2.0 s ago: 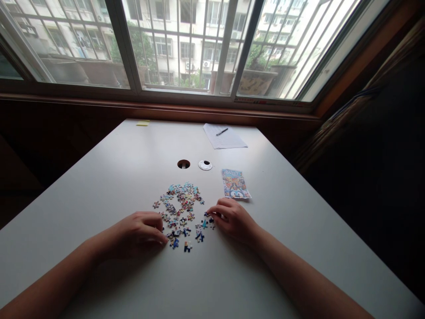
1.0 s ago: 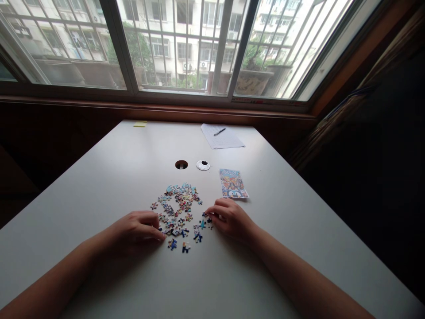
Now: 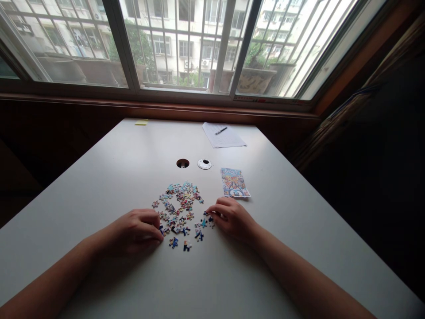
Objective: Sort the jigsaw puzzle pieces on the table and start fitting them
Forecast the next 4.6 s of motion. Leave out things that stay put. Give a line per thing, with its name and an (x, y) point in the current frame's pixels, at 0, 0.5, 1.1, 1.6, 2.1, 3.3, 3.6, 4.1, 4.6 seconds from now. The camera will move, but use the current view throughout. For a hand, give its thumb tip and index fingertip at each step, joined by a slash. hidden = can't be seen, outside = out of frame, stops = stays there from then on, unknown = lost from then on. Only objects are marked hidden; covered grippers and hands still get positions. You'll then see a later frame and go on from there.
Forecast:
left hand: (158, 240)/(163, 243) (171, 234)/(172, 226) (176, 231)/(182, 226) (174, 229)/(178, 223) (173, 226)/(181, 226) (159, 218)/(169, 222) (151, 205)/(160, 209) stops

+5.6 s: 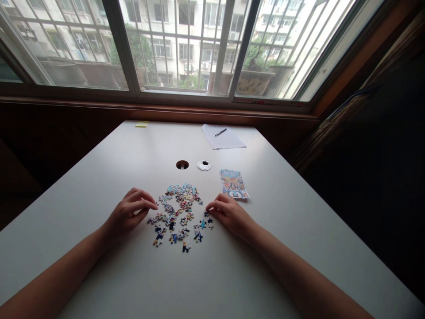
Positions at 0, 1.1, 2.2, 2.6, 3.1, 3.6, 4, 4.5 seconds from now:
dark blue and brown puzzle piece: (207, 214) (208, 211) (212, 242) stops
right hand: (212, 211)/(206, 211) (214, 212)/(212, 211) (219, 245)/(214, 242) (217, 245)/(213, 243) (216, 245)/(212, 243) (221, 232)/(213, 224) stops

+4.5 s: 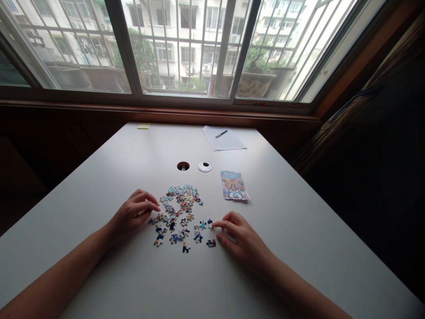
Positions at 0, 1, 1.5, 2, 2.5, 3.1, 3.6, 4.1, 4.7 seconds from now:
right hand: (220, 235)/(212, 228) (221, 234)/(214, 231) (222, 235)/(217, 236) (221, 234)/(212, 229) stops

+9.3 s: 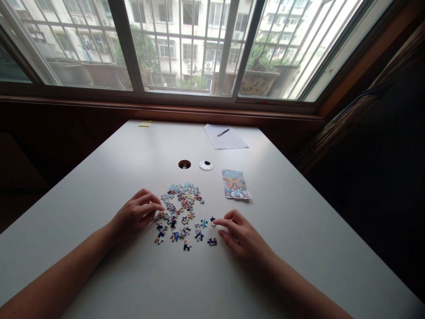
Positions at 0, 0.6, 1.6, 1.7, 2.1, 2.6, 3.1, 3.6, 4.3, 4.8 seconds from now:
turquoise puzzle piece: (204, 223) (204, 223) (204, 223) (204, 223) (204, 223) (204, 223) (204, 222) (204, 221) (208, 216) (208, 215)
multicolored puzzle piece: hidden hidden hidden hidden hidden hidden hidden hidden (201, 217) (209, 227)
left hand: (156, 209)/(166, 211) (156, 208)/(166, 211) (150, 210)/(160, 215) (151, 210)/(161, 214) (170, 215)/(175, 214) (189, 208)/(189, 206) (188, 208)/(188, 207) (189, 207)/(189, 207) (198, 218)/(199, 215) (206, 228)/(206, 225)
right hand: (223, 232)/(213, 223) (223, 231)/(214, 224) (223, 232)/(213, 224) (223, 232)/(213, 224) (223, 232)/(214, 225) (222, 232)/(212, 222) (218, 232)/(208, 224) (217, 234)/(206, 224) (217, 230)/(211, 217) (214, 233)/(210, 224)

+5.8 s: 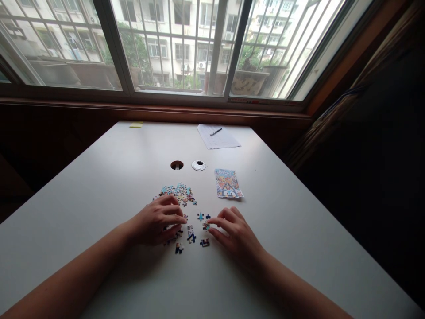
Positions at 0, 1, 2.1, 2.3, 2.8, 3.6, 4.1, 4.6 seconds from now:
multicolored puzzle piece: (206, 226) (198, 223) (197, 226) stops
left hand: (179, 225)/(189, 225) (175, 235)/(191, 234) (180, 236)/(192, 235) stops
right hand: (212, 229)/(207, 224) (202, 226)/(199, 222) (202, 228)/(199, 223) (202, 229)/(199, 224) (201, 228)/(201, 225) (202, 228)/(200, 227) stops

